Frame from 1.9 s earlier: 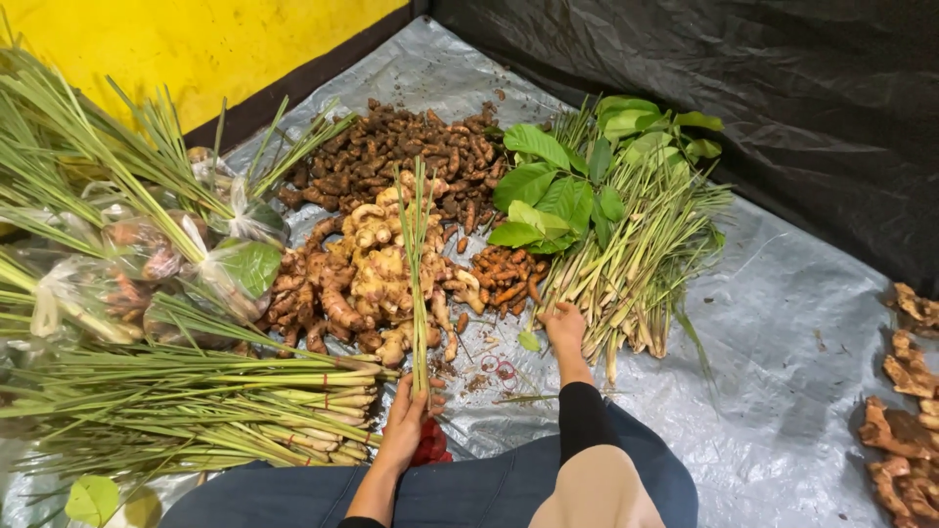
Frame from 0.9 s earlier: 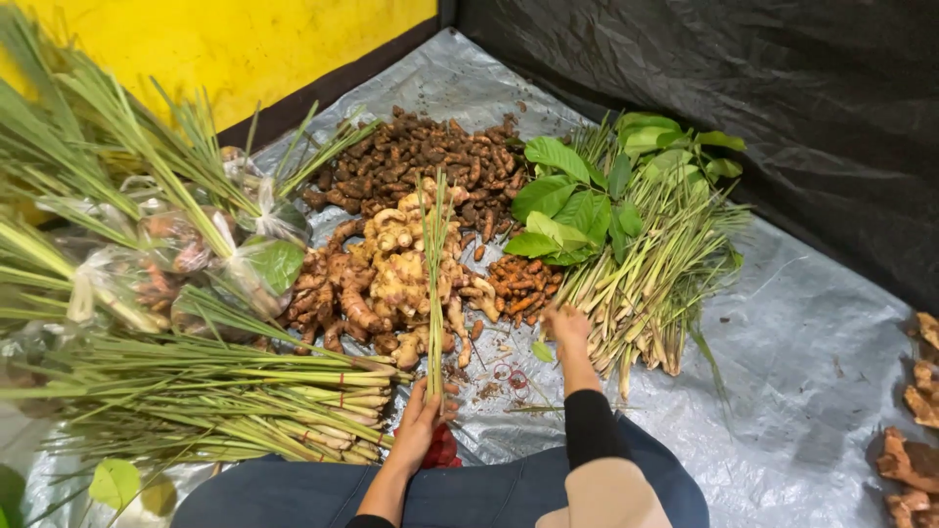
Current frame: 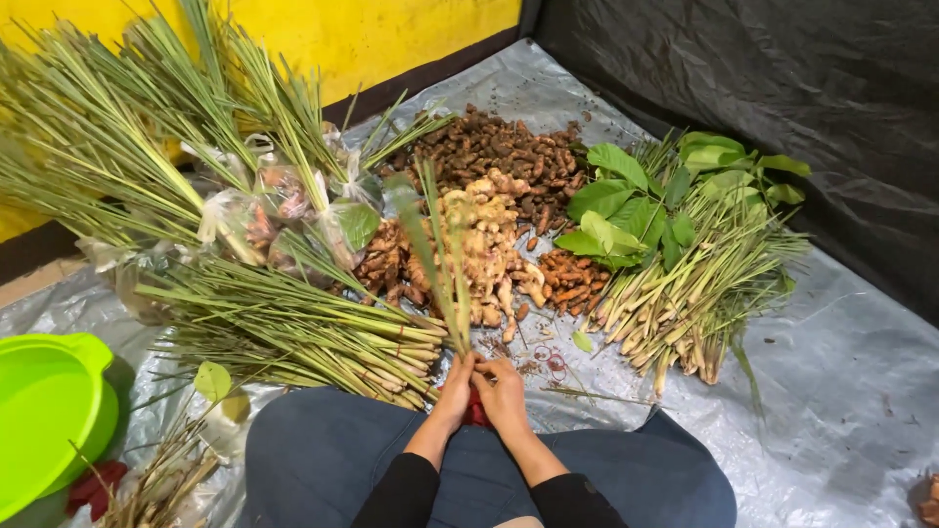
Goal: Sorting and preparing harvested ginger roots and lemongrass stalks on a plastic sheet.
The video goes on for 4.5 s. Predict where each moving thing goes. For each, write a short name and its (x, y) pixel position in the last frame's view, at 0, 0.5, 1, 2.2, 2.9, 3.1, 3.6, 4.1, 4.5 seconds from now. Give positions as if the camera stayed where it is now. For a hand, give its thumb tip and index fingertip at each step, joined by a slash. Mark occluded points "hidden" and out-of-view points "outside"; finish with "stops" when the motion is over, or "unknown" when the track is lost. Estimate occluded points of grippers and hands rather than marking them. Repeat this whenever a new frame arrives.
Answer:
bunch of lemongrass stalks: (453, 286) (390, 304) (387, 355) (405, 373) stops
left hand: (469, 357)/(482, 357) (466, 352)/(477, 345) (404, 338)/(415, 336) (480, 362)/(475, 362) stops
right hand: (473, 376)/(476, 368) (476, 365)/(474, 352) (494, 353)/(494, 341) (535, 357)/(539, 358) (543, 347)/(544, 352) stops

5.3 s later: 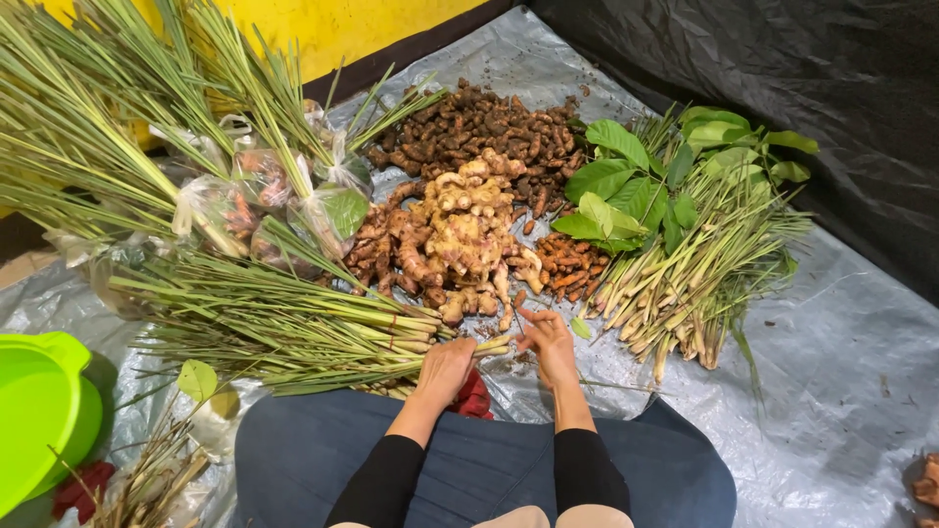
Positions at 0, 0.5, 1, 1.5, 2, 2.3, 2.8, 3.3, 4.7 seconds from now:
bunch of lemongrass stalks: (393, 368) (394, 367) (394, 361) (386, 358) (390, 362) (389, 360) (378, 336) (347, 305) (352, 306)
left hand: (477, 358)/(470, 355) (478, 358)/(473, 348) (466, 343)/(468, 328) (455, 324)/(451, 312) (480, 352)/(474, 335) (477, 355)/(480, 340) (463, 345)/(472, 337) (427, 333)/(433, 330) (423, 338)/(427, 320)
right hand: (527, 326)/(535, 315) (477, 356)/(491, 324) (479, 357)/(474, 357) (512, 337)/(503, 313) (510, 327)/(500, 318) (490, 335)/(494, 325) (492, 332)/(486, 331) (478, 330)/(491, 319) (503, 275)/(516, 265)

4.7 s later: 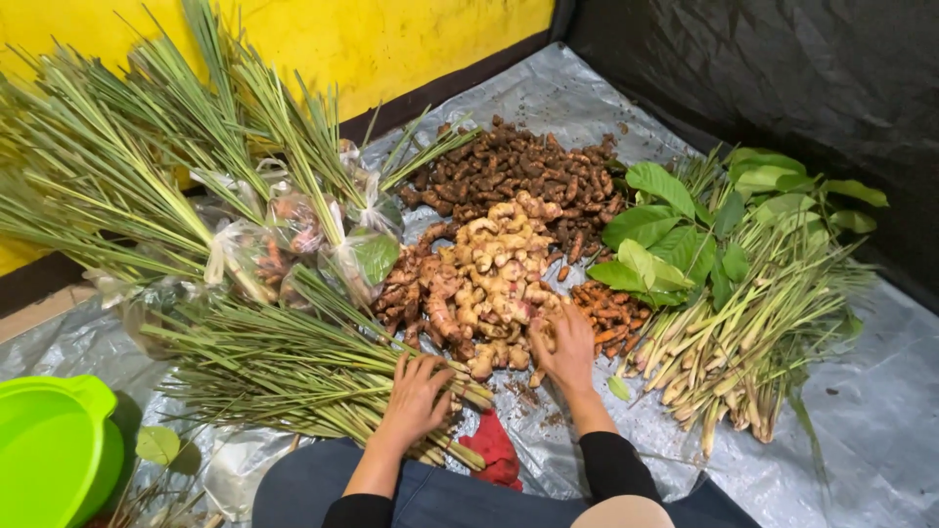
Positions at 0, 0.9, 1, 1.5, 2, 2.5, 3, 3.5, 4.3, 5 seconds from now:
red cloth: (491, 450) (491, 450) (491, 450) (491, 450) (491, 450) (492, 455) (523, 430) (496, 457) (527, 468) (527, 468)
large pale ginger clump: (509, 292) (506, 291) (510, 290) (535, 306) (554, 327) stops
left hand: (446, 394)/(451, 374) (449, 395)/(454, 378) (449, 396)/(453, 379) (447, 392)/(447, 375) (453, 400)/(440, 385) (447, 390)/(438, 380) (446, 391)/(439, 384) (440, 391)/(438, 384) (478, 398)/(476, 390) (539, 456)/(532, 442)
right hand: (532, 327)/(545, 316) (509, 311)/(510, 265) (516, 317)/(520, 271) (510, 319)/(535, 290) (440, 345)/(438, 334) (497, 463)/(490, 443) (554, 385)/(559, 383) (496, 461)/(486, 453) (599, 406)/(601, 407) (637, 366)/(641, 371)

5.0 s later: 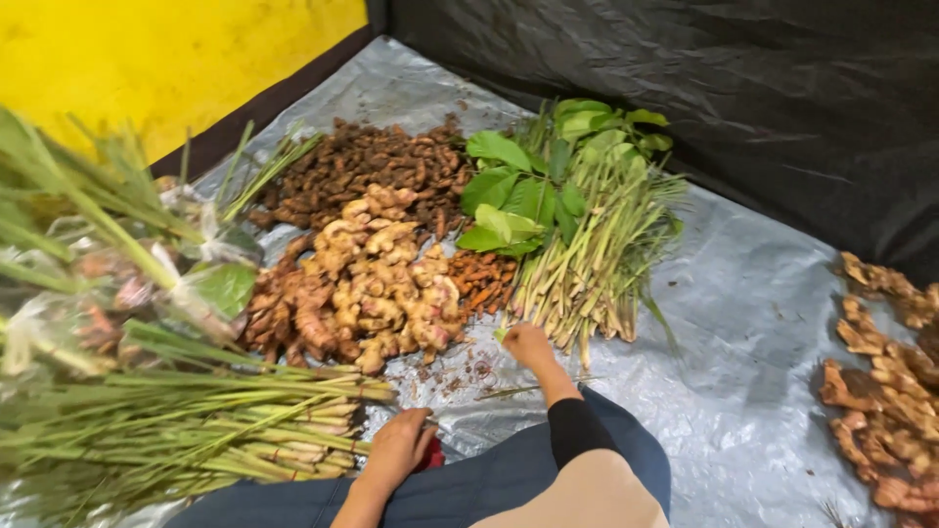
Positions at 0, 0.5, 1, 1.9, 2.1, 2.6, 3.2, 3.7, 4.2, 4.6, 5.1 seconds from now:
bunch of lemongrass stalks: hidden hidden hidden (453, 305) (452, 302) (442, 296) (421, 296) (427, 292) (426, 299) stops
thin dry lemongrass strip: hidden hidden hidden hidden hidden hidden hidden (497, 358) (483, 332) (483, 333) (498, 323)
left hand: (436, 431)/(429, 420) (433, 422)/(432, 408) (440, 413)/(438, 403) (441, 368)/(447, 359) (439, 375)/(445, 362) (435, 367)/(444, 359) (429, 365)/(434, 351) (435, 372)/(433, 348) (432, 371)/(430, 348) stops
right hand: (514, 321)/(520, 324) (537, 297)/(541, 283) (520, 311)/(526, 310) (486, 332)/(482, 330) (553, 282)/(550, 279) (557, 285)/(560, 275) (472, 345)/(476, 340) (441, 382)/(436, 381) (457, 337)/(467, 333) (451, 334)/(456, 331) (482, 318)/(484, 316)

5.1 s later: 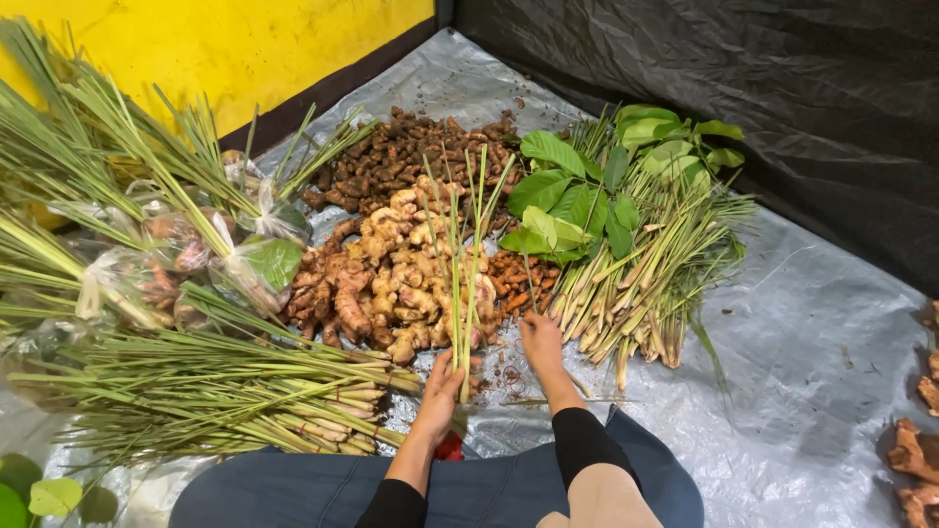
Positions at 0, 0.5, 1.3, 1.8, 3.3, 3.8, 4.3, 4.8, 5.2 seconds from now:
bunch of lemongrass stalks: (464, 296) (462, 292) (466, 289) (471, 290) (445, 289) (400, 286) (377, 309) (357, 377) (355, 425)
left hand: (464, 370)/(464, 344) (459, 366)/(463, 343) (456, 358)/(460, 338) (466, 372)/(458, 340) (445, 371)/(445, 346) (434, 364)/(442, 356) (456, 382)/(444, 358) (464, 400)/(461, 365) (468, 390)/(450, 379)
right hand: (522, 323)/(524, 321) (474, 348)/(475, 336) (463, 352)/(466, 347) (540, 295)/(533, 294) (451, 388)/(455, 374) (448, 370)/(449, 371) (458, 364)/(444, 377) (474, 347)/(473, 351) (480, 343)/(475, 349)

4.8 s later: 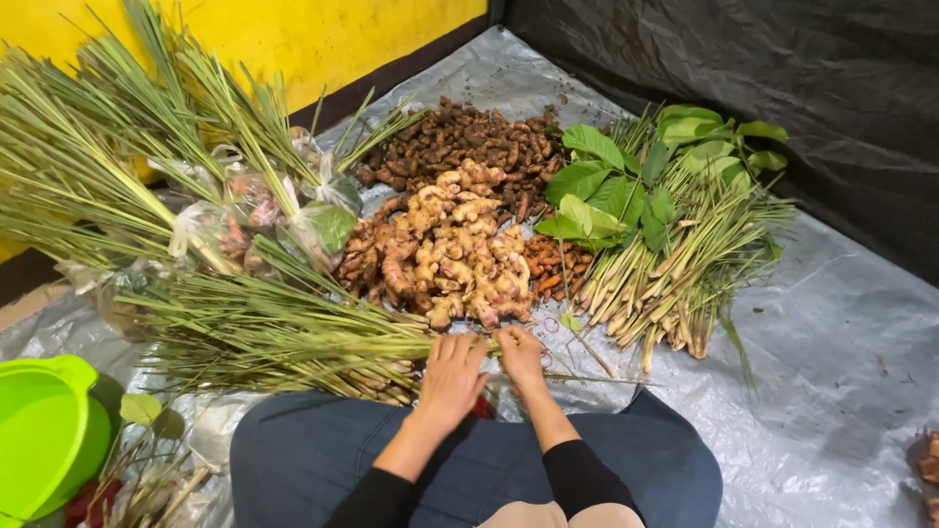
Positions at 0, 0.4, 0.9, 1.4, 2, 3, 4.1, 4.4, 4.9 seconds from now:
bunch of lemongrass stalks: (389, 348) (385, 391) (387, 400) (391, 399) (393, 397) (390, 392) (378, 373) (389, 378) (387, 351)
left hand: (487, 375)/(487, 341) (491, 367)/(474, 358) (493, 361)/(484, 368) (492, 359)/(478, 357) (496, 357)/(480, 357) (495, 356)/(483, 349) (469, 296)/(457, 299) (486, 319)/(472, 316) (493, 344)/(480, 335)
right hand: (498, 330)/(497, 334) (504, 326)/(499, 331) (513, 317)/(499, 336) (563, 322)/(563, 323) (545, 334)/(548, 335) (500, 336)/(506, 314) (511, 327)/(509, 294) (524, 307)/(501, 297) (497, 319)/(497, 310)

